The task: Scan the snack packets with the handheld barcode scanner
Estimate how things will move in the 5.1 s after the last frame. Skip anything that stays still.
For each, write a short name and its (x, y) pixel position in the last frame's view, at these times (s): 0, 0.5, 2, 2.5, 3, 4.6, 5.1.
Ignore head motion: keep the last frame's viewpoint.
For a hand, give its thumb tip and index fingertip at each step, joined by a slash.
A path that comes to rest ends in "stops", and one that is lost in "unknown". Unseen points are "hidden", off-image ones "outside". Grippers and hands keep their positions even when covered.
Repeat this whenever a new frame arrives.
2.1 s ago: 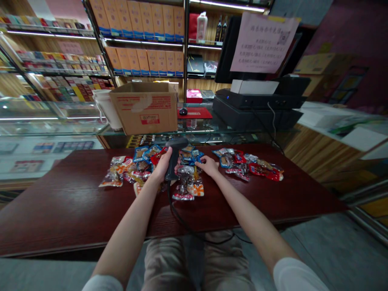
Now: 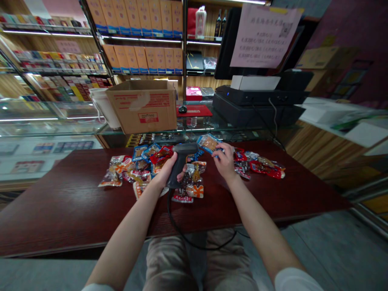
black handheld barcode scanner: (180, 160) (179, 159) (171, 158) (183, 162) (174, 158) (176, 160) (181, 161)
blue snack packet: (209, 145) (206, 145) (256, 151) stops
blue snack packet: (193, 158) (193, 158) (204, 148) (206, 152) (233, 151) (244, 155) (244, 155)
blue snack packet: hidden hidden (192, 150) (192, 150) (192, 150) hidden (210, 148)
left hand: (178, 149)/(189, 160) (176, 147)/(185, 159) (169, 146)/(180, 156) (181, 154)/(189, 163) (172, 145)/(181, 156) (176, 146)/(185, 156) (180, 150)/(188, 160)
right hand: (215, 153)/(212, 158) (212, 155)/(208, 159) (206, 153)/(212, 152) (206, 158)/(210, 156) (231, 151)/(237, 146) unknown

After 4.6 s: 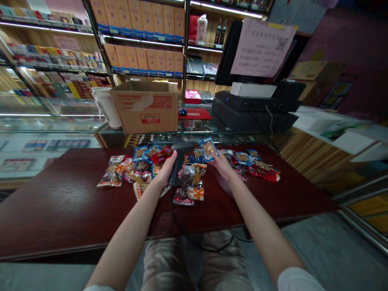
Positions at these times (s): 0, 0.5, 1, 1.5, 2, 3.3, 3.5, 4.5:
black handheld barcode scanner: (178, 161) (183, 162) (188, 165) (189, 166) (180, 163) stops
blue snack packet: hidden (212, 150) (210, 150) (209, 151) (241, 152) (241, 158) stops
orange and clear snack packet: (197, 183) (197, 183) (197, 183) (197, 183) (197, 183) (214, 160) (217, 156) (207, 156)
left hand: (179, 148)/(187, 157) (182, 152)/(189, 161) (188, 156)/(194, 168) (189, 157)/(194, 169) (181, 153)/(186, 164) stops

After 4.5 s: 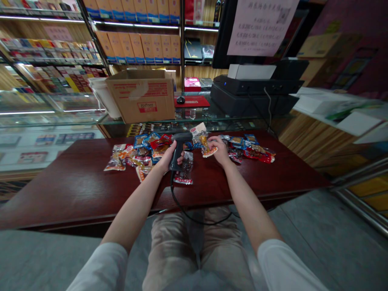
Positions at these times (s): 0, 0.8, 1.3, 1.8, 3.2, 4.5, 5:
orange and clear snack packet: (204, 141) (225, 134) (220, 136) stops
blue snack packet: (196, 143) (196, 143) (196, 143) (200, 141) (215, 141) (238, 138) (238, 142)
dark red and clear snack packet: (185, 170) (185, 170) (185, 170) (185, 170) (185, 170) (185, 170) (192, 151)
left hand: (178, 138)/(184, 148) (176, 137)/(181, 149) (171, 134)/(179, 143) (170, 134)/(179, 141) (179, 137)/(187, 149) (184, 141)/(189, 153) (168, 133)/(179, 147)
right hand: (209, 148)/(210, 151) (224, 143)/(221, 141) (215, 140)/(212, 136) (197, 146)/(202, 142) (222, 149)/(219, 145) (233, 144)/(239, 135) (195, 157)/(194, 150)

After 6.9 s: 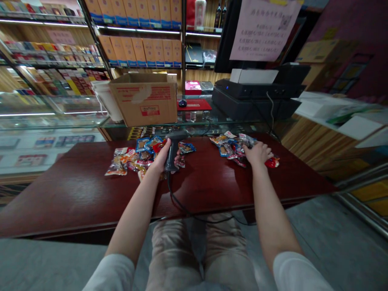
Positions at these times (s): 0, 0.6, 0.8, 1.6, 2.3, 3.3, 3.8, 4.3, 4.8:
black handheld barcode scanner: hidden (170, 146) (172, 148) (181, 149) (176, 147) (133, 154) (148, 152) (161, 146) (181, 146)
blue snack packet: (187, 148) (183, 147) (182, 147) (206, 145) (212, 142) (238, 141) stops
red snack packet: (159, 148) (159, 148) (159, 148) (159, 148) (159, 148) (161, 146) (176, 146) (192, 142) (205, 137)
dark red and clear snack packet: (179, 161) (179, 161) (179, 161) (179, 161) (179, 161) (176, 161) (188, 164) (201, 161) (201, 161)
pile of assorted snack packets: (145, 158) (145, 158) (145, 158) (145, 158) (145, 158) (154, 165) (167, 169) (176, 167) (176, 167)
right hand: (245, 145)/(256, 143) (192, 152)/(191, 144) (192, 150)/(191, 147) (206, 147)/(203, 146) (213, 144)/(215, 138) (168, 152)/(172, 141) (181, 154)/(184, 146) (198, 142)/(198, 142) (204, 141)/(209, 131)

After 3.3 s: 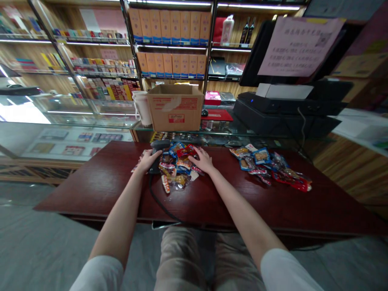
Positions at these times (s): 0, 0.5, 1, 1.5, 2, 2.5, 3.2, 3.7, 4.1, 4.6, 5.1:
black handheld barcode scanner: (158, 156) (172, 156) (185, 152) (205, 154) (204, 157) (200, 155) (196, 152) (195, 153) (199, 153) (201, 155) (202, 155)
red snack packet: (187, 152) (200, 153) (217, 152) (231, 148) (225, 152) (231, 148) (261, 154) (271, 157) stops
dark red and clear snack packet: (197, 168) (208, 173) (223, 172) (223, 172) (223, 172) (223, 172) (223, 172) (222, 168) (235, 156) (232, 158) (237, 162)
pile of assorted snack packets: (176, 169) (188, 174) (198, 175) stops
left hand: (164, 150)/(159, 155) (178, 154)/(174, 159) (199, 147)/(193, 153) (213, 151)/(206, 157) (215, 156)/(207, 159) (207, 149)/(204, 156) (200, 144)/(203, 152) (199, 144)/(202, 152) (202, 147)/(205, 156) (206, 149)/(207, 157) (207, 149)/(208, 157)
right hand: (188, 158)/(193, 148) (200, 161)/(203, 154) (219, 152)/(218, 151) (225, 152)/(231, 143) (220, 155)/(226, 144) (231, 151)/(236, 141) (236, 155)/(235, 151) (218, 163)/(226, 156) (230, 155)/(234, 151) (232, 152)/(233, 150) (234, 152)/(231, 155)

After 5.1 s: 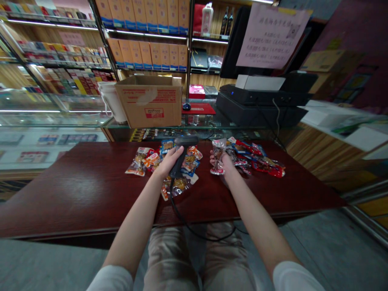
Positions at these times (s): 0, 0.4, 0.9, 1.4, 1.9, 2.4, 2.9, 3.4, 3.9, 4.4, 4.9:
black handheld barcode scanner: (182, 152) (183, 152) (186, 153) (186, 153) (177, 149) (172, 147) (170, 148) (176, 149) (180, 150) (181, 150) (184, 153)
dark red and clear snack packet: (218, 156) (214, 154) (210, 152) (210, 152) (236, 149) (236, 148) (239, 148) hidden hidden hidden hidden
orange and clear snack packet: (192, 158) (192, 158) (192, 158) (192, 158) (192, 158) (192, 158) (183, 155) (214, 145) (231, 142) (241, 158) (228, 158)
left hand: (186, 145)/(189, 154) (187, 147)/(191, 154) (192, 150)/(192, 158) (190, 147)/(193, 155) (178, 140)/(184, 149) (173, 138)/(180, 148) (172, 139)/(178, 148) (179, 142)/(183, 151) (182, 144)/(186, 152) (183, 144)/(188, 153) (186, 146)/(191, 156)
right hand: (217, 145)/(214, 149) (209, 150)/(210, 148) (205, 154)/(206, 148) (205, 154)/(206, 147) (240, 150)/(242, 143) (230, 147)/(232, 140) (198, 153)/(202, 153) (223, 143)/(226, 144) (225, 143)/(225, 145) (235, 142)/(226, 146) (226, 140)/(217, 148)

